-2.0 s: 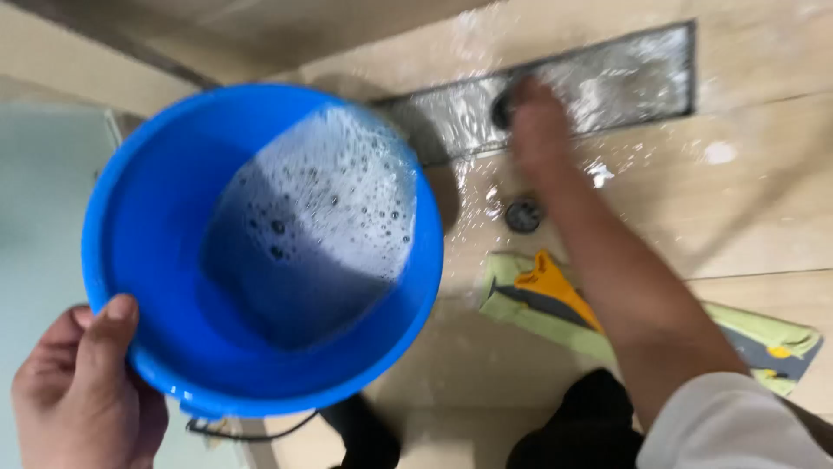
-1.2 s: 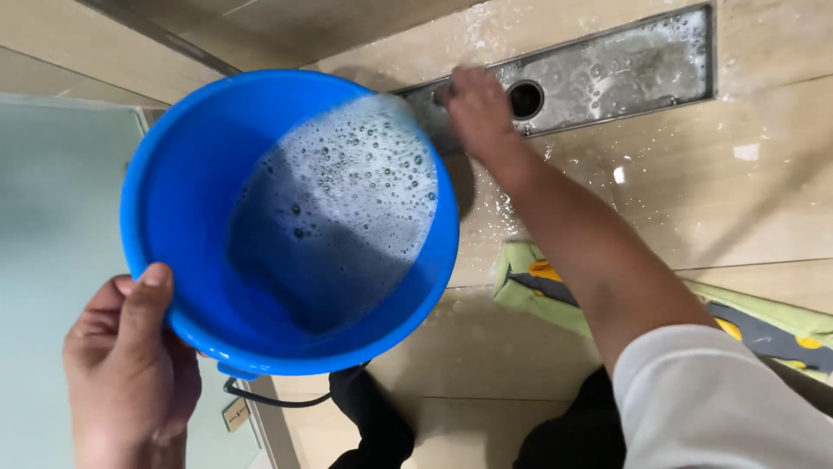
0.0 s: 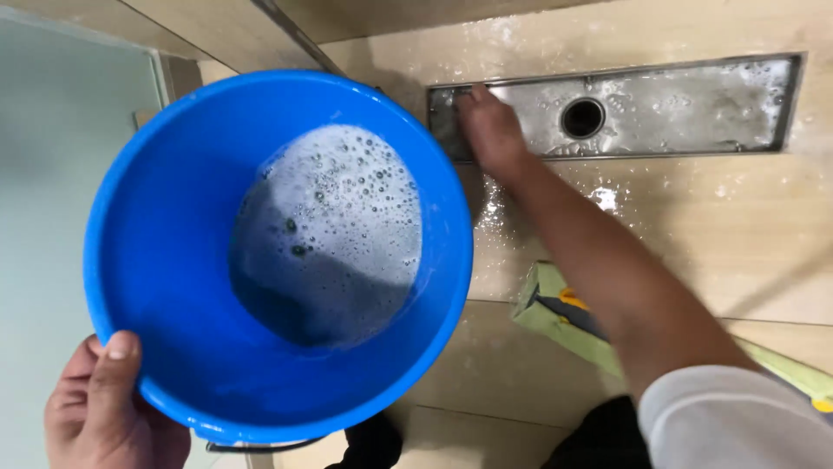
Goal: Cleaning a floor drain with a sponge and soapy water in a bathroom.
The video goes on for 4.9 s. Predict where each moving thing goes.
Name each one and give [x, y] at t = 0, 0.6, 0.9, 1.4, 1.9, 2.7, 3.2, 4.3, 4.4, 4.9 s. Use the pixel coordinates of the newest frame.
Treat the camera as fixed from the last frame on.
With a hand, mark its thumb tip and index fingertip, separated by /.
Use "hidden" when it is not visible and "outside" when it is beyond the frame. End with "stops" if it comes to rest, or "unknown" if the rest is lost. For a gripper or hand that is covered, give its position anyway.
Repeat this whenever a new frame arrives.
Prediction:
blue plastic bucket: [277, 257] [292, 253] [277, 258] [271, 264] [272, 252] [317, 247] [318, 236] [346, 253] [345, 254] [317, 241]
dark green scouring sponge: [461, 102] [451, 100] [450, 99] [451, 125] [452, 117] [545, 140] [496, 147] hidden hidden [633, 123]
left hand: [121, 337]/[144, 339] [133, 335]/[150, 329] [122, 335]/[146, 321] [114, 348]/[139, 326] [118, 341]/[139, 328] [166, 320]/[180, 326] [160, 302]/[166, 327] [192, 287]/[212, 309] [192, 287]/[212, 308] [148, 292]/[158, 311]
right hand: [471, 102]/[464, 108] [453, 94]/[455, 94] [452, 113]/[452, 110] [452, 126]/[453, 123] [458, 121]/[451, 117] [547, 154]/[532, 148] [500, 147]/[503, 145] [534, 107]/[529, 120] [536, 110]/[529, 123] [643, 103]/[644, 92]

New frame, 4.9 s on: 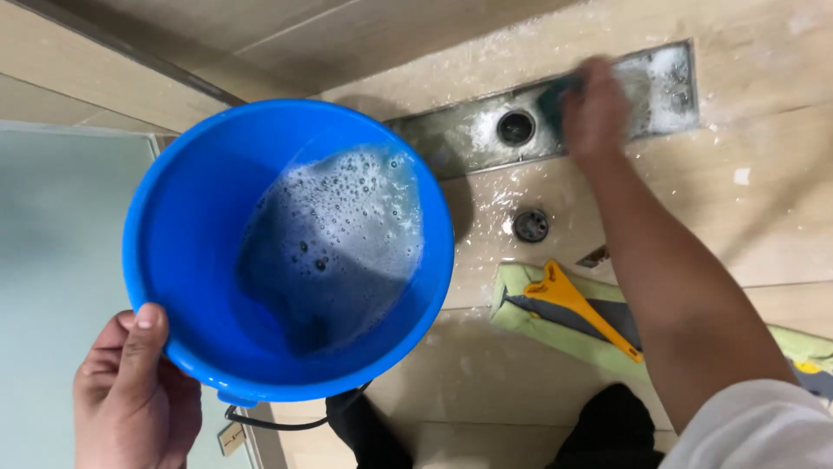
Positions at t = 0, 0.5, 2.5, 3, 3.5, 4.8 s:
blue plastic bucket: [289, 250] [238, 274] hidden hidden [475, 101] [475, 101]
dark green scouring sponge: [560, 104] [540, 108] [625, 79] [614, 101] [606, 102] [684, 54]
left hand: [142, 313]/[153, 330] [103, 357]/[116, 347] unknown
right hand: [562, 86]/[563, 77] [560, 104]/[559, 95] [650, 59]/[649, 55] [637, 82]/[630, 72] [622, 94]/[628, 89] [677, 134]/[712, 112]

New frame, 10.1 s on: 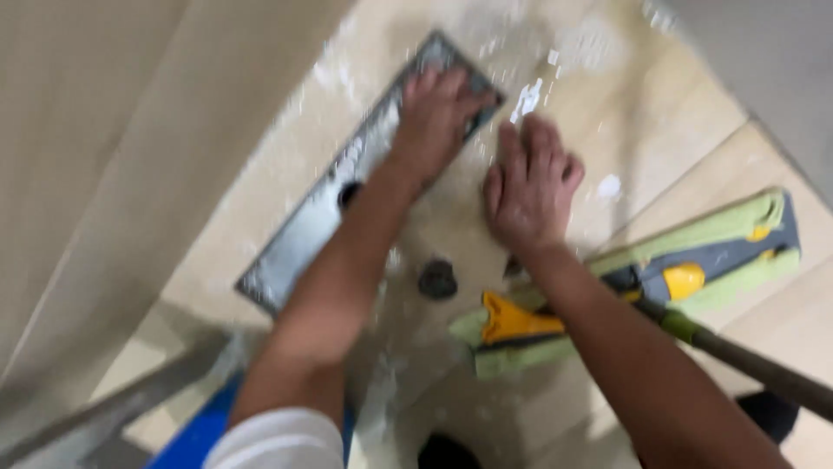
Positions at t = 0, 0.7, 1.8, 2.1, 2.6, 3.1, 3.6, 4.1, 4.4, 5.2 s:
dark green scouring sponge: [476, 111] [432, 176] [444, 117] [445, 101] [453, 84] [467, 81] [470, 115] [445, 79] [436, 68] [364, 201]
left hand: [465, 120]/[491, 107] [425, 172]/[448, 158] [426, 137]/[435, 126] [428, 124]/[433, 123] [433, 111]/[445, 99] [457, 97]/[469, 78] [465, 131]/[479, 112] [433, 106]/[433, 64] [439, 115]/[450, 81] [358, 222]/[367, 191]
right hand: [493, 180]/[509, 134] [490, 178]/[504, 133] [490, 173]/[502, 128] [488, 173]/[500, 128] [489, 171]/[499, 128] [487, 179]/[486, 135] [489, 186]/[490, 138] [485, 183]/[484, 140] [487, 188]/[485, 143] [482, 174]/[479, 136]

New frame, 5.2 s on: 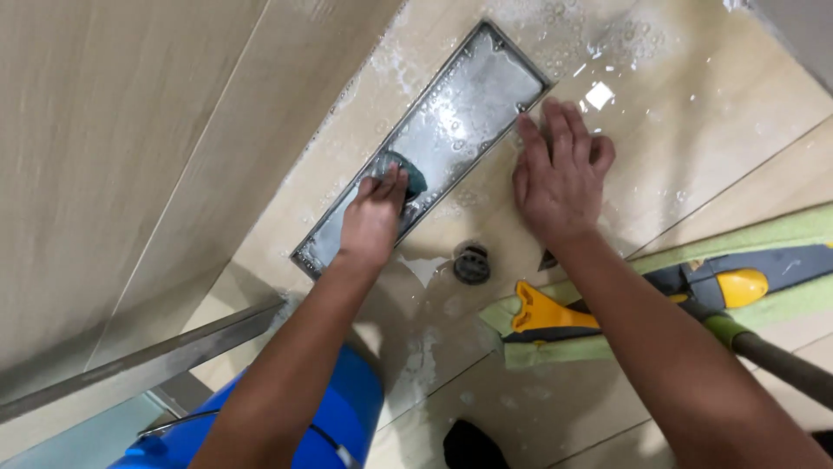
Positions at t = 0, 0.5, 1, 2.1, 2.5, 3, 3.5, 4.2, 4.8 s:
dark green scouring sponge: [401, 176] [424, 168] [445, 82] [389, 153] [389, 147] [394, 141] [385, 150] [391, 139] [370, 194]
left hand: [393, 196]/[405, 166] [410, 180]/[417, 171] [364, 280]/[340, 268] [380, 268]/[345, 253] [378, 269]/[346, 252] [383, 270]/[348, 251] stops
right hand: [523, 158]/[525, 118] [495, 177]/[487, 139] [452, 109]/[446, 84] [390, 147]/[400, 142] [404, 139]/[404, 125] [393, 147]/[399, 138] [377, 154]/[386, 147] [379, 145]/[386, 137] [368, 199]/[371, 190]

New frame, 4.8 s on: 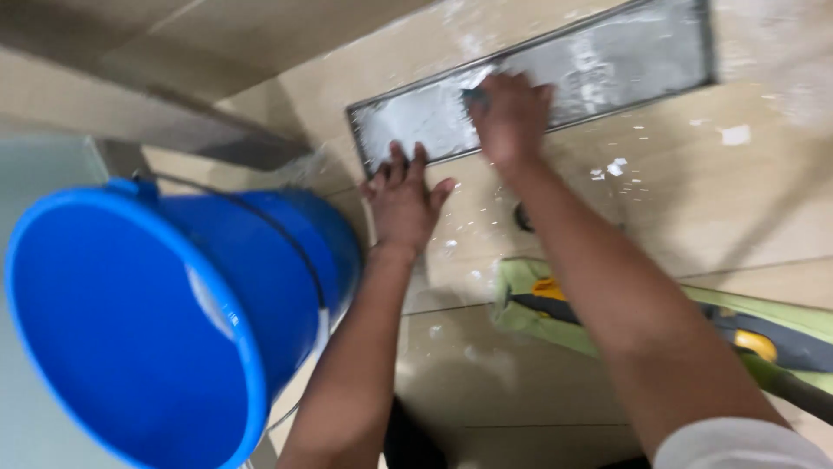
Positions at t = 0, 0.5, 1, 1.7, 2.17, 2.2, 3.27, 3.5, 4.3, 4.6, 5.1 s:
dark green scouring sponge: [475, 99] [380, 99] [376, 118] [355, 107] [362, 112] [362, 113] [395, 132] [374, 156] [508, 115] [429, 141] [660, 41]
left hand: [453, 183]/[418, 146] [417, 192]/[354, 170] [422, 192]/[359, 170] [418, 196]/[358, 173] [418, 195]/[358, 175] [418, 194]/[358, 175] [417, 197]/[357, 173] [418, 197]/[355, 174] [424, 194]/[362, 171] stops
right hand: [469, 104]/[480, 95] [386, 108]/[390, 99] [376, 122]/[380, 110] [367, 111]/[361, 106] [366, 117]/[353, 112] [365, 117]/[355, 113] [394, 150]/[380, 140] [385, 163]/[370, 149] [513, 126]/[515, 113] [434, 149]/[442, 134] [682, 58]/[675, 39]

